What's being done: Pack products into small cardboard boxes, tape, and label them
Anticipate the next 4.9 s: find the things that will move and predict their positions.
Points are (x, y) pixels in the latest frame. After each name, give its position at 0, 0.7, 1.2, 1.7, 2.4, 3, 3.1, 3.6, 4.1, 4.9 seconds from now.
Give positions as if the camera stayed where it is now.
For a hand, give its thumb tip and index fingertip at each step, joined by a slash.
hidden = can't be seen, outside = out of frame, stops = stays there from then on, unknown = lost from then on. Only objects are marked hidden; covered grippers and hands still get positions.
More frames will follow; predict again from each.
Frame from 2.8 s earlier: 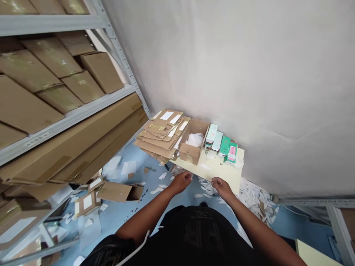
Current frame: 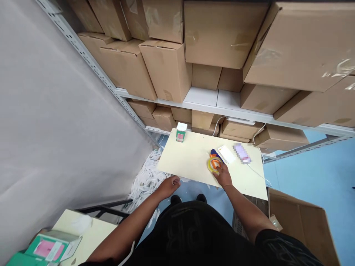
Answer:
left hand: (180, 184)/(181, 181) (186, 194)/(186, 190) (151, 260)/(152, 250) outside unknown
right hand: (214, 172)/(215, 168) (211, 172)/(210, 166) (180, 196)/(179, 190) outside unknown

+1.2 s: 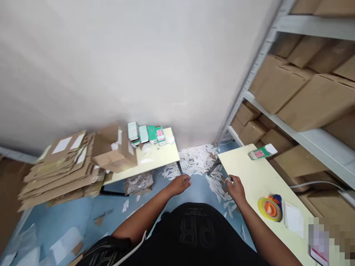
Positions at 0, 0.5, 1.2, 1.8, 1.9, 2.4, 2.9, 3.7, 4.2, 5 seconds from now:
small folding cardboard box with white labels: (62, 149) (62, 149) (62, 149) (53, 157) (53, 156) (35, 153) (22, 145) (30, 135) (25, 129) (169, 149)
left hand: (190, 183)/(191, 180) (123, 190)/(127, 186) (48, 183)/(50, 181) (43, 172)/(42, 171) (44, 172)/(43, 171) (37, 172)/(41, 173) outside/(29, 155) (25, 168)/(36, 168) (9, 156)/(33, 156) (151, 150)/(156, 138)
right hand: (227, 180)/(227, 176) (159, 171)/(162, 169) (76, 156)/(79, 156) (72, 153)/(89, 148) (75, 152)/(88, 148) (51, 145)/(62, 142) (44, 138)/(58, 136) (37, 127)/(52, 125) (23, 123)/(39, 119) (185, 161)/(194, 158)

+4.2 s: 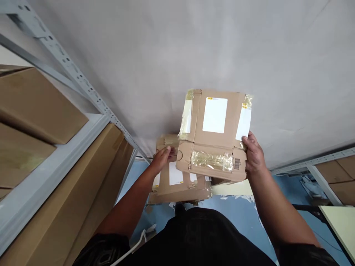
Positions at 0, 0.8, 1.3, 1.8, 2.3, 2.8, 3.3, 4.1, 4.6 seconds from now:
small folding cardboard box with white labels: (214, 134) outside outside outside outside outside outside outside outside
left hand: (171, 148)/(175, 150) (354, 208)/(339, 187) outside outside outside outside outside outside outside
right hand: (243, 137)/(242, 132) outside outside outside outside outside outside outside outside

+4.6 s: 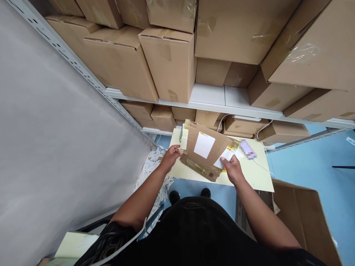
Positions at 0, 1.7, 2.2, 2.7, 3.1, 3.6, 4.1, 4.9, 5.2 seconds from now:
small folding cardboard box with white labels: (205, 151) (200, 165) (198, 161) (198, 166) (203, 167) (196, 164) stops
left hand: (183, 153)/(181, 148) (179, 168)/(178, 162) unknown
right hand: (222, 157)/(222, 153) (212, 170)/(220, 152) (212, 173)/(216, 160) (216, 176)/(211, 172) (197, 181)/(195, 180) (205, 177)/(204, 175) (211, 178)/(209, 165) (211, 169)/(212, 162) (211, 164)/(215, 163)

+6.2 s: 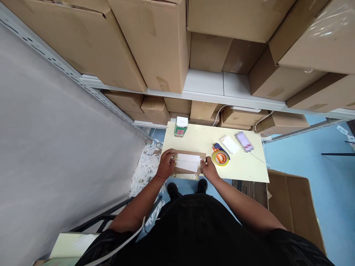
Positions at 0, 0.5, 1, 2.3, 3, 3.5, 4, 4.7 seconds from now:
blue and orange tape dispenser with yellow roll: (220, 155) (220, 155) (222, 154) (186, 161) (186, 158) (196, 160) (232, 160) (225, 169)
small folding cardboard box with white labels: (187, 163) (191, 162) (191, 163) (184, 168) (188, 169) (191, 166) (194, 162) (195, 162)
left hand: (174, 159)/(176, 154) (180, 161)/(184, 159) (180, 156)/(182, 156) (168, 156)/(171, 158) (183, 174)/(182, 152) (185, 171)/(183, 152) (184, 171)/(184, 151) (185, 165)/(181, 149)
right hand: (203, 159)/(205, 162) (221, 157)/(223, 154) (226, 155)/(228, 151) (198, 165)/(192, 157) (196, 162)/(191, 155) (205, 165)/(197, 155) (242, 165)/(233, 156) (229, 168)/(226, 163)

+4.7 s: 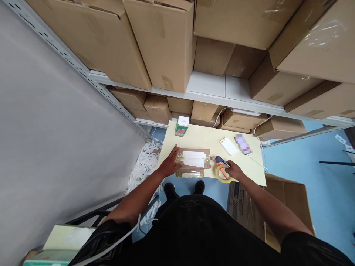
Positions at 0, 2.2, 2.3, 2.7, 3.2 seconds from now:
small folding cardboard box with white labels: (193, 161) (195, 162) (194, 163) (182, 167) (163, 209)
left hand: (183, 163)/(180, 148) (182, 169)/(178, 155) (181, 170)/(177, 156) (158, 177)/(161, 167) (144, 254)/(141, 235)
right hand: (226, 169)/(224, 164) (211, 165)/(211, 161) (208, 167)/(209, 161) (200, 170)/(200, 164) (181, 192)/(178, 180)

